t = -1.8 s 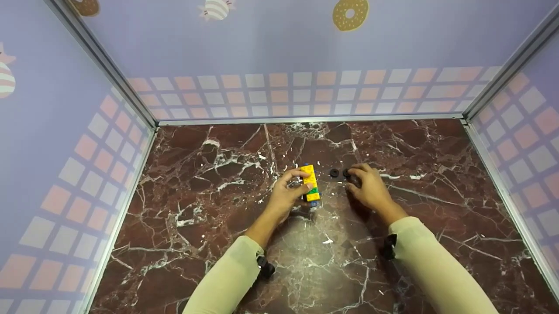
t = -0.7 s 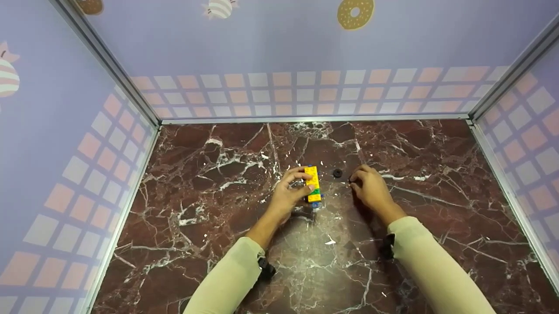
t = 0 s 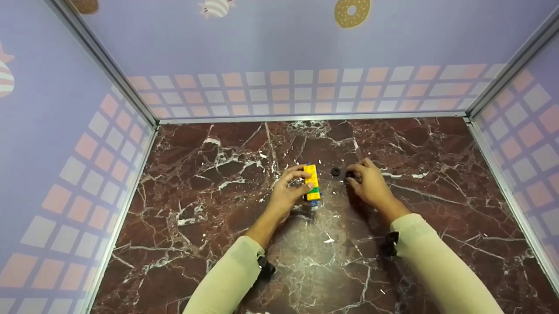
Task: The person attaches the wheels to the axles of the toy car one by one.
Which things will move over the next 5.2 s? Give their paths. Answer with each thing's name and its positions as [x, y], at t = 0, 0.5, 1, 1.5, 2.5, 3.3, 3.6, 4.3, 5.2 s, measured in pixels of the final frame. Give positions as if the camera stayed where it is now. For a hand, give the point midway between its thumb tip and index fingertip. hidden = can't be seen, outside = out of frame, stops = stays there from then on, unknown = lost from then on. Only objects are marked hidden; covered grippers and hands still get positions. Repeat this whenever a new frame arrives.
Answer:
small black wheel: [349, 174] [336, 173] [330, 171] [325, 172] [324, 172] [323, 173] [324, 173] [324, 173] [320, 170]
right hand: [345, 171] [334, 170] [326, 169] [323, 170] [321, 170] stops

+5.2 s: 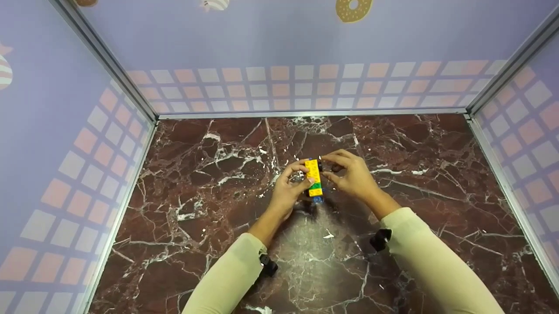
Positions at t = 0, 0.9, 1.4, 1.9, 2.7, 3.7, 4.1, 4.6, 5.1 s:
small black wheel: hidden [336, 170] [335, 174] [337, 176] [332, 176] [325, 184] stops
right hand: [319, 163] [332, 167] [331, 170] [333, 175] [327, 174] [323, 183] stops

